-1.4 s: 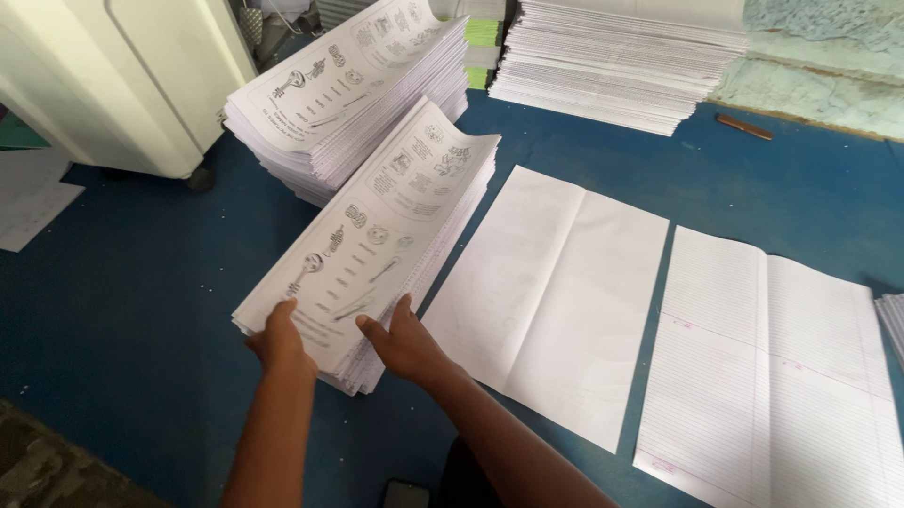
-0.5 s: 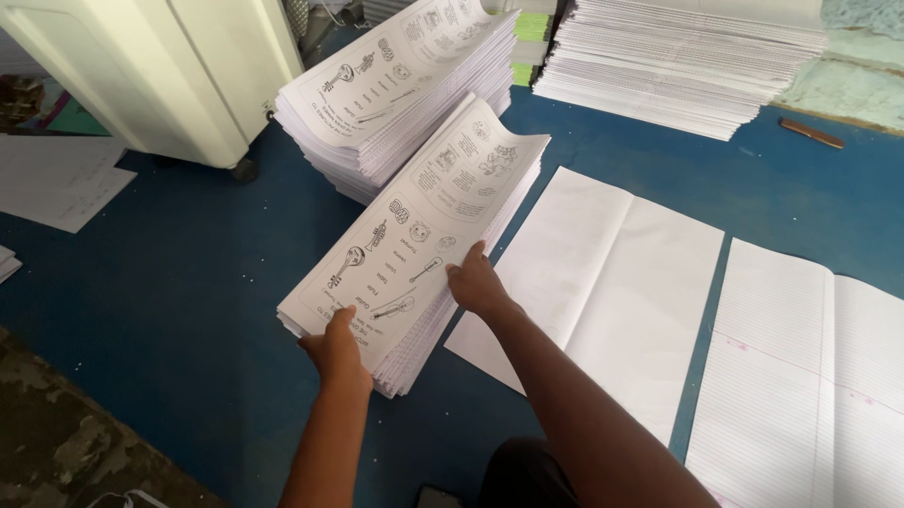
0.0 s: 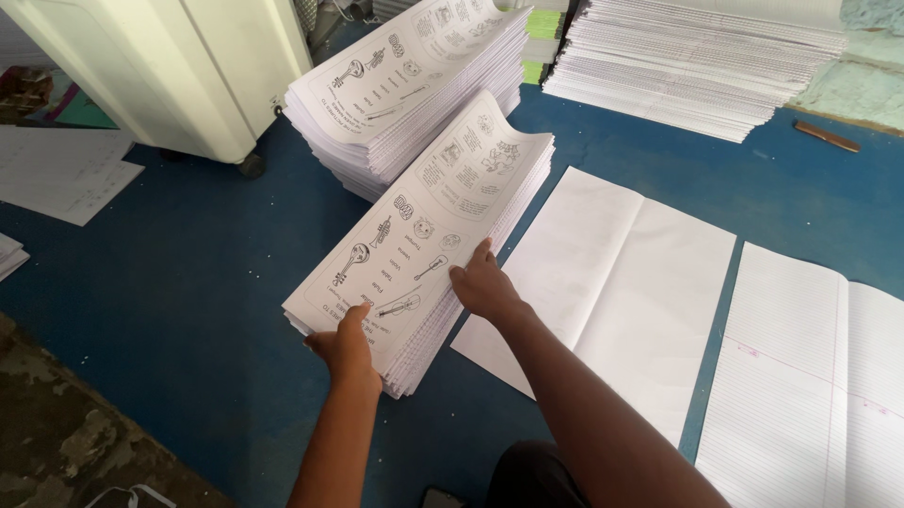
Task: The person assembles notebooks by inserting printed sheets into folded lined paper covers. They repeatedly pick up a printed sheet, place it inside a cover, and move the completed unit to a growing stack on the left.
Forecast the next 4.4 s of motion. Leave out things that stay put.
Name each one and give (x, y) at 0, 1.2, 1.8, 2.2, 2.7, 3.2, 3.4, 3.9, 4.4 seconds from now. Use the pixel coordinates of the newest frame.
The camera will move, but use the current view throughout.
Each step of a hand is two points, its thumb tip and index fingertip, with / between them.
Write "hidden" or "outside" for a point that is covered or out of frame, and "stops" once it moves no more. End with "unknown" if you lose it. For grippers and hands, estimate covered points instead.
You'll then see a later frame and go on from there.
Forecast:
creased lined paper sheet: (836, 392) (836, 392) (836, 392) (837, 411) (846, 418) (843, 416) (846, 415) (845, 416) (835, 408)
left hand: (367, 309)/(325, 319) (557, 311)/(551, 299) (659, 436)/(638, 430) (656, 432)/(650, 443) (690, 451)/(676, 453) (692, 451)/(678, 453) (692, 449)/(676, 449) (677, 419)/(665, 418) (678, 434)/(669, 446)
right hand: (455, 268)/(494, 239) (698, 377)/(698, 369) (718, 504)/(723, 486) outside/(695, 485) (694, 479)/(685, 467) (706, 472)/(695, 471) (709, 471)/(703, 477) (714, 459)/(706, 475) (766, 474)/(755, 464)

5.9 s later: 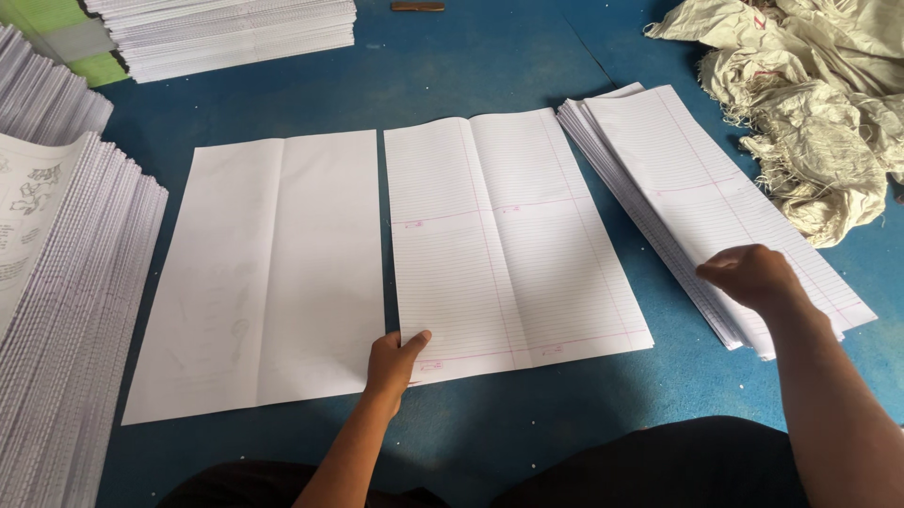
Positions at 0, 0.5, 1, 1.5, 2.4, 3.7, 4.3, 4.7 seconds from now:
folded bundle of lined paper: (713, 202) (712, 207) (689, 219) (689, 221) (590, 201) (564, 222) (563, 225) (600, 239)
creased lined paper sheet: (501, 233) (500, 234) (500, 232) (498, 230) (481, 233) (458, 240) (468, 217) (531, 206)
left hand: (427, 333)/(429, 343) (423, 335)/(425, 346) (422, 337)/(424, 347) (423, 336)/(426, 347) (425, 335)/(432, 345) (428, 328)/(438, 337) (493, 290)/(501, 296) (577, 287)/(575, 306)
right hand: (697, 271)/(709, 269) (713, 275)/(775, 273) (708, 277)/(765, 290) (740, 276)/(750, 289) (638, 226)/(638, 223) (608, 249)/(612, 238) (603, 250)/(605, 238) (594, 253)/(596, 244)

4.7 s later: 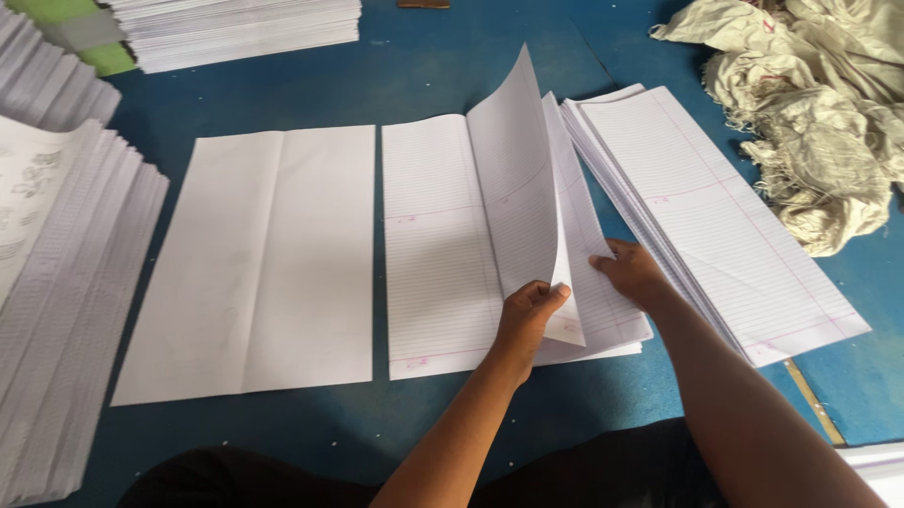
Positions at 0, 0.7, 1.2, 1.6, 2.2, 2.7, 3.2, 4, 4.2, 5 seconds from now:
folded bundle of lined paper: (590, 240) (548, 229) (549, 231) (546, 226) (539, 228) (538, 231) (534, 211) (396, 220) (387, 234) (395, 255)
creased lined paper sheet: (523, 205) (546, 228) (549, 231) (546, 226) (539, 228) (538, 231) (534, 211) (396, 220) (387, 234) (395, 255)
left hand: (566, 287)/(564, 306) (556, 296)/(564, 305) (500, 312)/(495, 304) (511, 300)/(517, 304) (518, 313)/(516, 316) (510, 316)/(507, 316) (503, 298)/(502, 299) (234, 324)/(231, 330) (205, 349)/(203, 351) (194, 359)/(150, 367)
right hand: (588, 254)/(591, 245) (590, 238)/(599, 253) (599, 254)/(598, 250) (592, 253)/(589, 257) (576, 262)/(584, 270) (573, 268)/(589, 278) (576, 251)/(581, 230) (437, 273)/(439, 260) (429, 287)/(432, 274) (436, 304)/(439, 294)

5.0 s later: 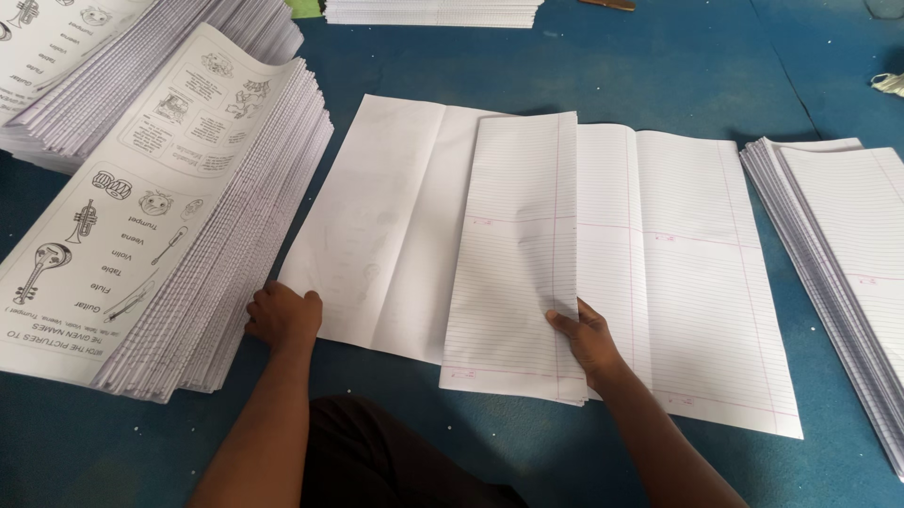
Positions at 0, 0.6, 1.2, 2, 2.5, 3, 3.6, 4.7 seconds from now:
folded bundle of lined paper: (517, 251) (518, 252) (520, 249) (501, 233) (499, 245) (501, 252) hidden hidden
creased lined paper sheet: (517, 251) (518, 252) (520, 249) (501, 233) (499, 245) (501, 252) hidden hidden
illustrated cover sheet with blank reverse: (410, 222) (410, 222) (407, 225) (419, 209) (445, 210) (451, 203) (468, 219) (473, 222)
left hand: (312, 296)/(275, 291) (307, 297)/(296, 300) (318, 253)/(323, 265) (397, 260)/(394, 270) (436, 273)/(433, 281) (448, 279)/(443, 287) (488, 313)/(475, 315) (422, 281)/(428, 288)
right hand: (548, 312)/(548, 302) (548, 313)/(546, 302) (549, 312)/(548, 302) (525, 287)/(526, 273) (497, 285)/(495, 272) (494, 282)/(499, 271) (506, 260)/(497, 274) (499, 278)/(501, 280)

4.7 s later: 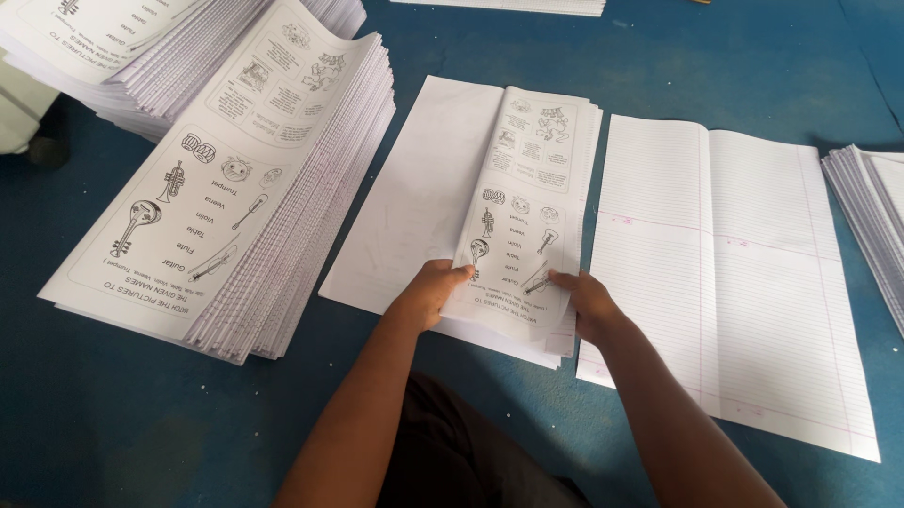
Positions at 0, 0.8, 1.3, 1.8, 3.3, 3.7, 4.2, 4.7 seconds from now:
illustrated cover sheet with blank reverse: (528, 212) (550, 214) (565, 212) (624, 165) (711, 127) (705, 111) (681, 125) (679, 122)
left hand: (472, 267)/(475, 275) (503, 286)/(503, 294) (498, 284)/(507, 290) (547, 202)/(554, 208) (582, 261)/(591, 258) (568, 247)/(578, 240) (558, 266)/(567, 262) (560, 269)/(570, 266)
right hand: (550, 271)/(549, 273) (598, 235)/(587, 261) (610, 268)/(608, 244) (662, 277)/(657, 248) (675, 274)/(674, 257) (666, 268)/(662, 255) (641, 287)/(638, 274) (645, 286)/(640, 271)

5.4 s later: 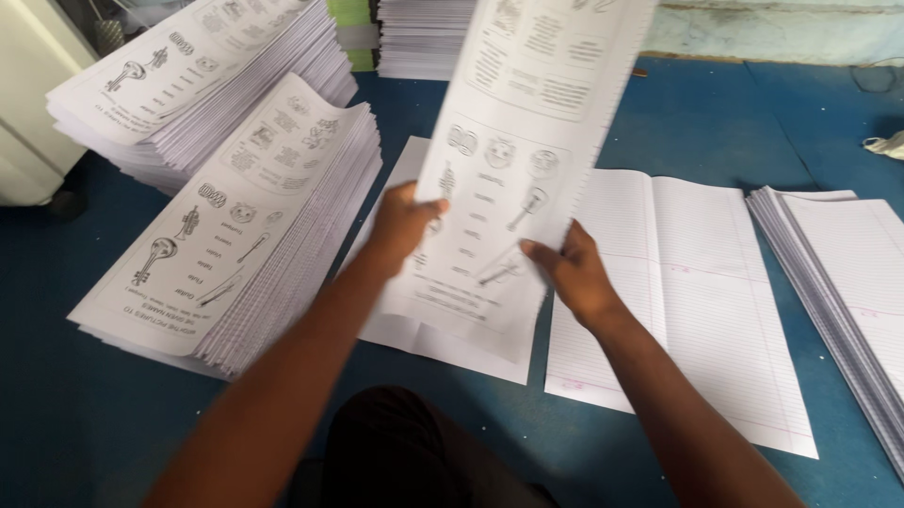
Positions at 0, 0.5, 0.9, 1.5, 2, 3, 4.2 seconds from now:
illustrated cover sheet with blank reverse: (511, 148) (352, 157) (258, 182) (251, 213) (249, 219) (237, 212) (237, 212)
left hand: (445, 205)/(449, 193) (305, 197)/(306, 192) (218, 217)/(220, 211) (222, 241)/(215, 230) (216, 241)/(197, 226) (219, 210)/(220, 173) (553, 357)/(531, 347)
right hand: (524, 243)/(528, 222) (375, 230)/(382, 216) (281, 258)/(300, 233) (271, 278)/(305, 242) (277, 276)/(334, 235) (328, 256)/(372, 220) (613, 382)/(632, 347)

